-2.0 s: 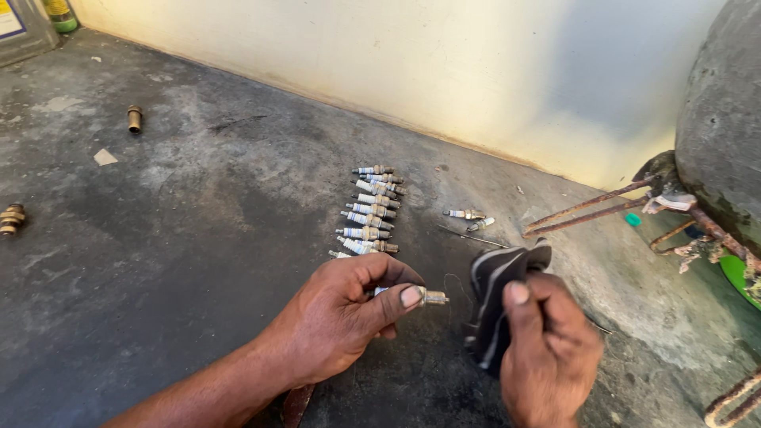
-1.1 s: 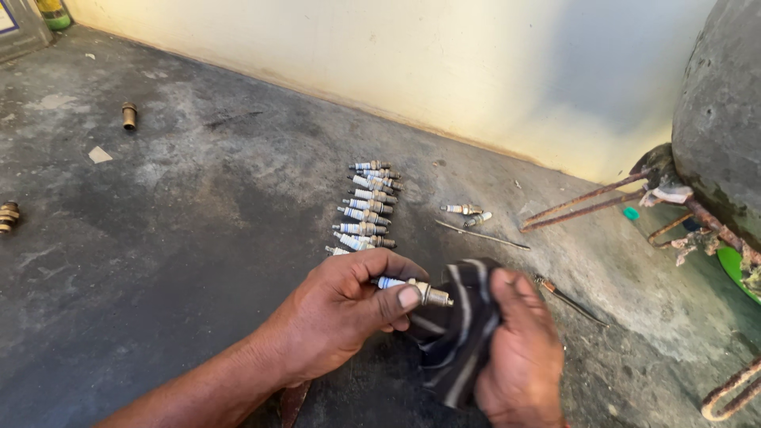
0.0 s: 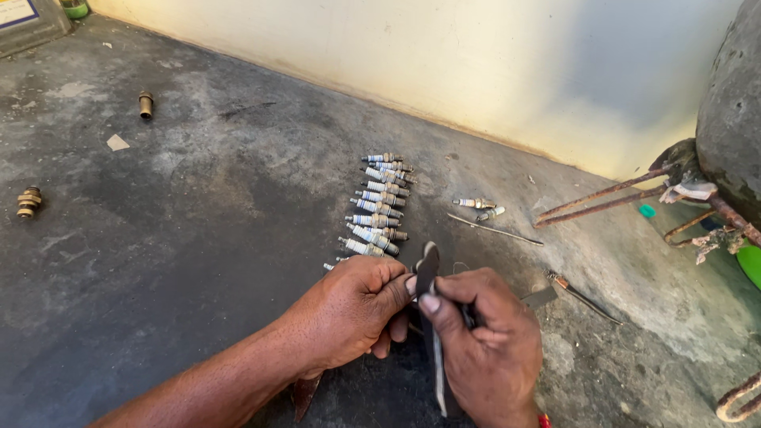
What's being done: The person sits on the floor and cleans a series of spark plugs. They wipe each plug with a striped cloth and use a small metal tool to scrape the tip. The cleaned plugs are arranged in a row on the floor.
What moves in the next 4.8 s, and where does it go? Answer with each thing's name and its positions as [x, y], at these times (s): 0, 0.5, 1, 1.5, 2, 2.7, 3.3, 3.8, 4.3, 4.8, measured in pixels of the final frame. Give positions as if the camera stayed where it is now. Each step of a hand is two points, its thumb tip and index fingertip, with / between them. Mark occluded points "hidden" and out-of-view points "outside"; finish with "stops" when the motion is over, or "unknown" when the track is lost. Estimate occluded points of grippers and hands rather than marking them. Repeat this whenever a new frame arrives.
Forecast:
white and metal spark plug: [413, 289] [424, 309] [421, 292] [420, 271] [434, 340] [432, 343] [433, 342] [431, 340] [433, 342] [417, 341]
dark striped cloth: [433, 321] [445, 335] [453, 352] [482, 263] [453, 244] stops
small wire brush tool: [585, 298] [585, 298] [585, 298] [585, 298] [578, 289] [506, 388] [505, 382] [506, 367] [497, 367] [463, 378]
left hand: [420, 281]/[410, 318] [432, 316]/[440, 306] [430, 300]/[436, 290] [430, 283]/[428, 271] [435, 356]/[438, 334] [430, 364]/[423, 338] [433, 353]/[420, 337] [430, 348]/[418, 336] [431, 349]/[417, 339] [417, 360]/[415, 326]
right hand: [428, 298]/[435, 289] [450, 272]/[451, 271] [452, 311]/[454, 293] [521, 236]/[515, 215] [583, 298]/[587, 289] [477, 356]/[484, 350] [486, 356]/[485, 348] [492, 363]/[493, 355] [481, 362]/[487, 346] [455, 380]/[456, 375]

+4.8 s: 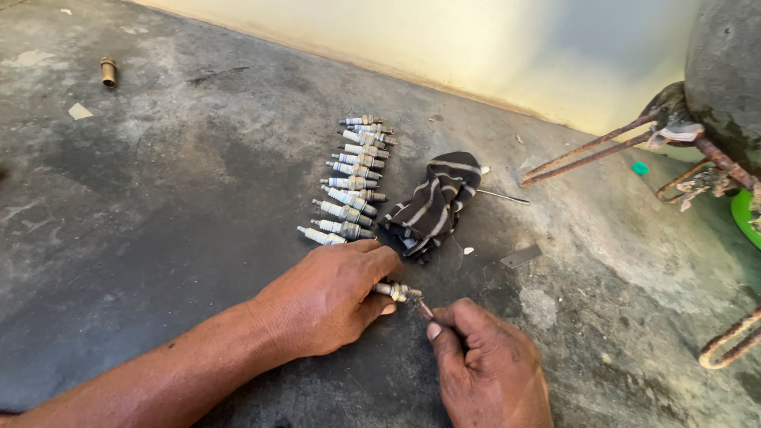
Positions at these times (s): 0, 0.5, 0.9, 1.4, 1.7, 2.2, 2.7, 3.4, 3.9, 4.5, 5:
white and metal spark plug: [395, 290] [402, 289] [389, 286] [338, 276] [333, 268] [333, 265] [334, 272] [340, 271] [332, 268] [339, 270] [337, 276]
small wire brush tool: [428, 313] [432, 304] [415, 301] [350, 291] [328, 305] [318, 300] [335, 281] [332, 280] [355, 277] [342, 278] [336, 289]
left hand: [395, 307]/[394, 277] [404, 304]/[390, 290] [386, 299]/[369, 292] [340, 289]/[329, 276] [327, 278]/[321, 270] [329, 277]/[315, 271] [330, 282]/[320, 266] [333, 273]/[325, 268] [335, 279]/[330, 258] stops
right hand: [436, 329]/[438, 325] [440, 316]/[445, 315] [436, 317]/[436, 313] [383, 303]/[389, 292] [372, 306]/[372, 300] [366, 308]/[372, 299] [372, 297]/[379, 290] [375, 297]/[379, 287] [391, 289]/[395, 278] [383, 294]/[383, 273] [380, 312]/[373, 292]

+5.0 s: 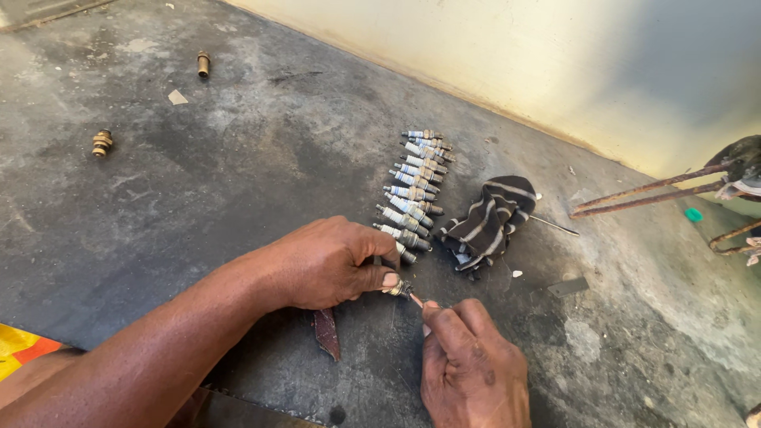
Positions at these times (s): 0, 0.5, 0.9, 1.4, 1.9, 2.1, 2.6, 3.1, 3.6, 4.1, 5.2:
white and metal spark plug: [396, 287] [401, 280] [399, 271] [406, 276] [404, 278] [404, 276] [394, 279] [401, 278] [408, 275] [402, 277] [391, 280]
small wire brush tool: [417, 302] [427, 294] [422, 287] [422, 290] [419, 292] [409, 301] [430, 299] [415, 294] [429, 293] [418, 293] [425, 292]
left hand: [393, 284]/[392, 272] [401, 270]/[391, 266] [398, 280]/[392, 264] [400, 274]/[391, 267] [406, 272]/[384, 272] [403, 273]/[385, 270] [394, 293]/[394, 259] [399, 283]/[391, 270] [402, 274]/[387, 262] [399, 283]/[395, 268] [396, 303]/[385, 278]
right hand: [431, 327]/[427, 307] [442, 311]/[439, 296] [430, 309]/[431, 299] [438, 314]/[436, 296] [428, 319]/[422, 296] [427, 335]/[413, 300] [433, 313]/[434, 289] [424, 327]/[415, 294] [438, 312]/[435, 286] [431, 317]/[424, 292] [441, 314]/[436, 289]

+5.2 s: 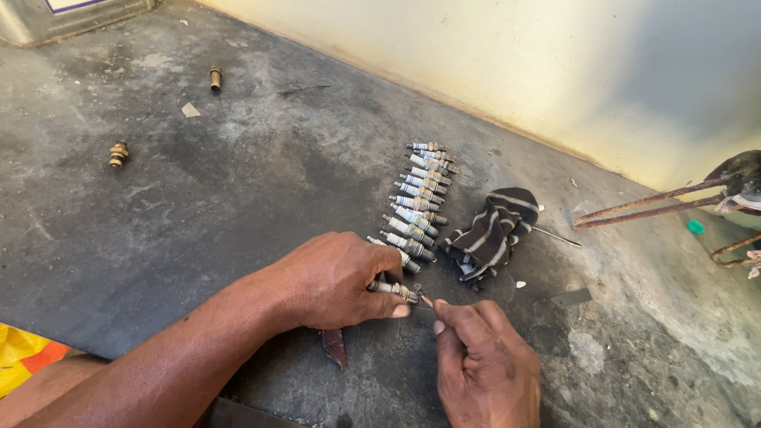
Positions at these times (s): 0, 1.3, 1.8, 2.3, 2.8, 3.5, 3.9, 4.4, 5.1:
white and metal spark plug: [395, 290] [392, 303] [398, 302] [399, 307] [396, 314] [398, 323] [397, 309] [394, 315] [406, 307]
small wire brush tool: [428, 302] [408, 302] [425, 311] [423, 314] [450, 318] [421, 323] [426, 319] [413, 312] [422, 315]
left hand: [400, 313]/[389, 289] [392, 323]/[388, 295] [400, 326]/[389, 294] [398, 329]/[385, 300] [393, 335]/[382, 301] [393, 339]/[384, 309] [395, 332]/[387, 298] [392, 335]/[384, 306] [406, 316]/[392, 303]
right hand: [444, 324]/[439, 299] [418, 319]/[416, 305] [442, 330]/[439, 310] [443, 337]/[432, 314] [459, 325]/[458, 315] [425, 326]/[427, 319] [445, 339]/[442, 321] [421, 319]/[423, 317] [437, 344]/[428, 311]

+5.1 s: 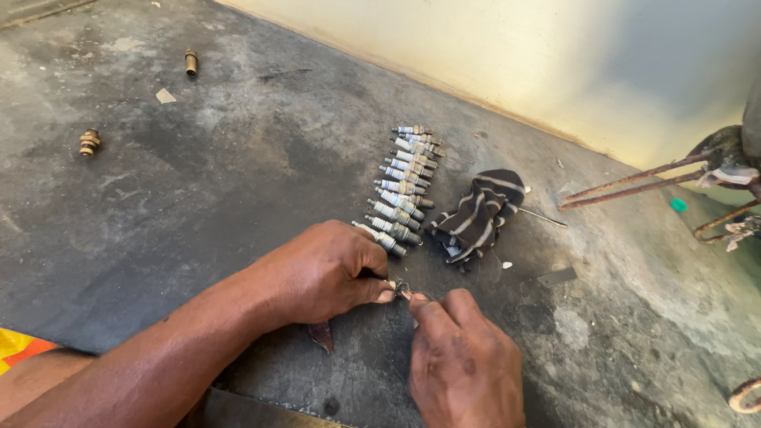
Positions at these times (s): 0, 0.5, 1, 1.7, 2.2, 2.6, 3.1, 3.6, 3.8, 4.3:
white and metal spark plug: [391, 289] [395, 284] [387, 283] [392, 281] [392, 288] [389, 288] [394, 285] [380, 278] stops
left hand: [391, 298]/[377, 286] [390, 287]/[380, 286] [381, 296]/[377, 272] [384, 292]/[383, 283] [389, 291]/[378, 281] [391, 280]/[377, 268] [392, 290]/[374, 274] [395, 294]/[381, 260] [391, 288]/[374, 271] [398, 286]/[383, 258]
right hand: [422, 324]/[413, 293] [413, 343]/[404, 310] [421, 298]/[429, 286] [417, 308]/[418, 300] [416, 327]/[412, 297] [415, 324]/[413, 298] [415, 321]/[412, 295] [413, 320]/[410, 292] [410, 319]/[408, 293] [416, 318]/[414, 298]

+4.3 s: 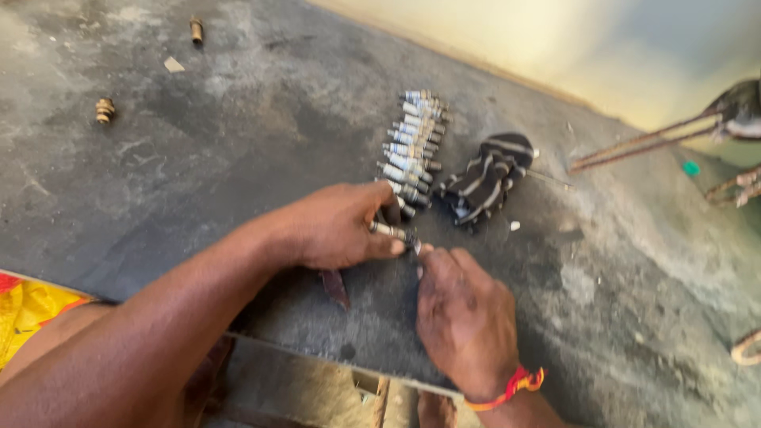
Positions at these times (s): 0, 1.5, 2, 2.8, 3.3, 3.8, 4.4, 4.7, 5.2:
white and metal spark plug: [391, 232] [395, 231] [385, 232] [401, 240] [398, 235] [399, 237] [422, 229] [418, 231] [430, 229]
small wire brush tool: [417, 247] [429, 248] [429, 250] [421, 245] [419, 244] [415, 248] [595, 255] [624, 274] [624, 274]
thin metal rod: [547, 178] [547, 178] [547, 178] [547, 178] [547, 178] [547, 178] [547, 178] [547, 178] [528, 175]
left hand: [407, 241]/[392, 216] [408, 235]/[381, 220] [398, 238]/[377, 218] [403, 227]/[374, 229] [401, 222]/[370, 226] [397, 224]/[371, 226] [415, 220]/[407, 230] [421, 235]/[413, 232] [426, 212]/[413, 232]
right hand: [426, 271]/[423, 252] [426, 267]/[426, 259] [423, 270]/[423, 254] [423, 275]/[420, 255] [419, 270]/[417, 252] [420, 276]/[416, 254] [599, 269]/[603, 260] [537, 209]/[546, 204] [532, 174]/[535, 193]

